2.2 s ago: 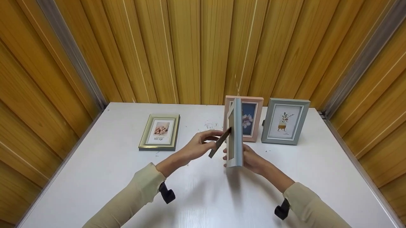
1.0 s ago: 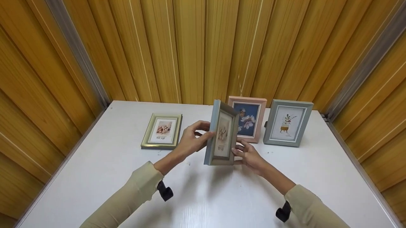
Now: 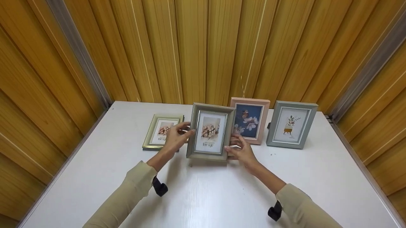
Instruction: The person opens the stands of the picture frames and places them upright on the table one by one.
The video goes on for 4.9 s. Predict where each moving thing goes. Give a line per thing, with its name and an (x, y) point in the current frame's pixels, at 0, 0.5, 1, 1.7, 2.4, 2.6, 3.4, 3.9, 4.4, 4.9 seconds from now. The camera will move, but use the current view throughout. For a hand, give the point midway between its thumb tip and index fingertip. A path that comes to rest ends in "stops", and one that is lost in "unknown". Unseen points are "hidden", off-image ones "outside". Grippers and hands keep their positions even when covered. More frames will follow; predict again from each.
silver-gray picture frame: (211, 132) (205, 127) (203, 119) stops
left hand: (196, 129) (191, 124) (190, 117) (190, 116) (192, 118) (189, 119) (149, 133) (154, 133) (149, 133) (153, 142)
right hand: (231, 143) (226, 136) (225, 130) (222, 130) (224, 133) (224, 136) (186, 149) (179, 151) (181, 150) (185, 149)

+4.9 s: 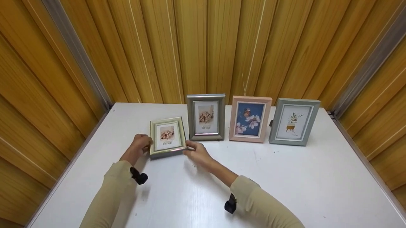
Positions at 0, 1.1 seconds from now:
right hand: (188, 149) (198, 147)

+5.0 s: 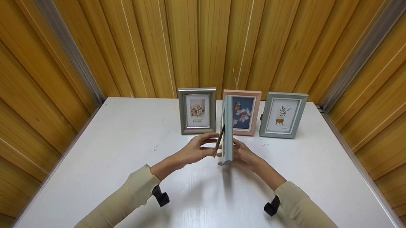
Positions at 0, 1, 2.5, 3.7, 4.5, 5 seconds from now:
pale gold picture frame: (228, 130) (227, 131) (206, 135) (191, 136) (171, 134) (159, 128)
left hand: (223, 145) (215, 140) (190, 135) (176, 135) (157, 133) (144, 127)
right hand: (229, 148) (227, 148) (227, 143) (215, 144) (195, 141) (182, 139)

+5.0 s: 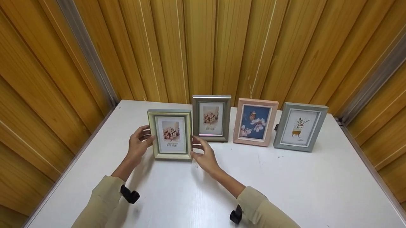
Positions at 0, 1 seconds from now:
pale gold picture frame: (171, 135) (169, 117)
left hand: (156, 133) (155, 117)
right hand: (195, 146) (186, 136)

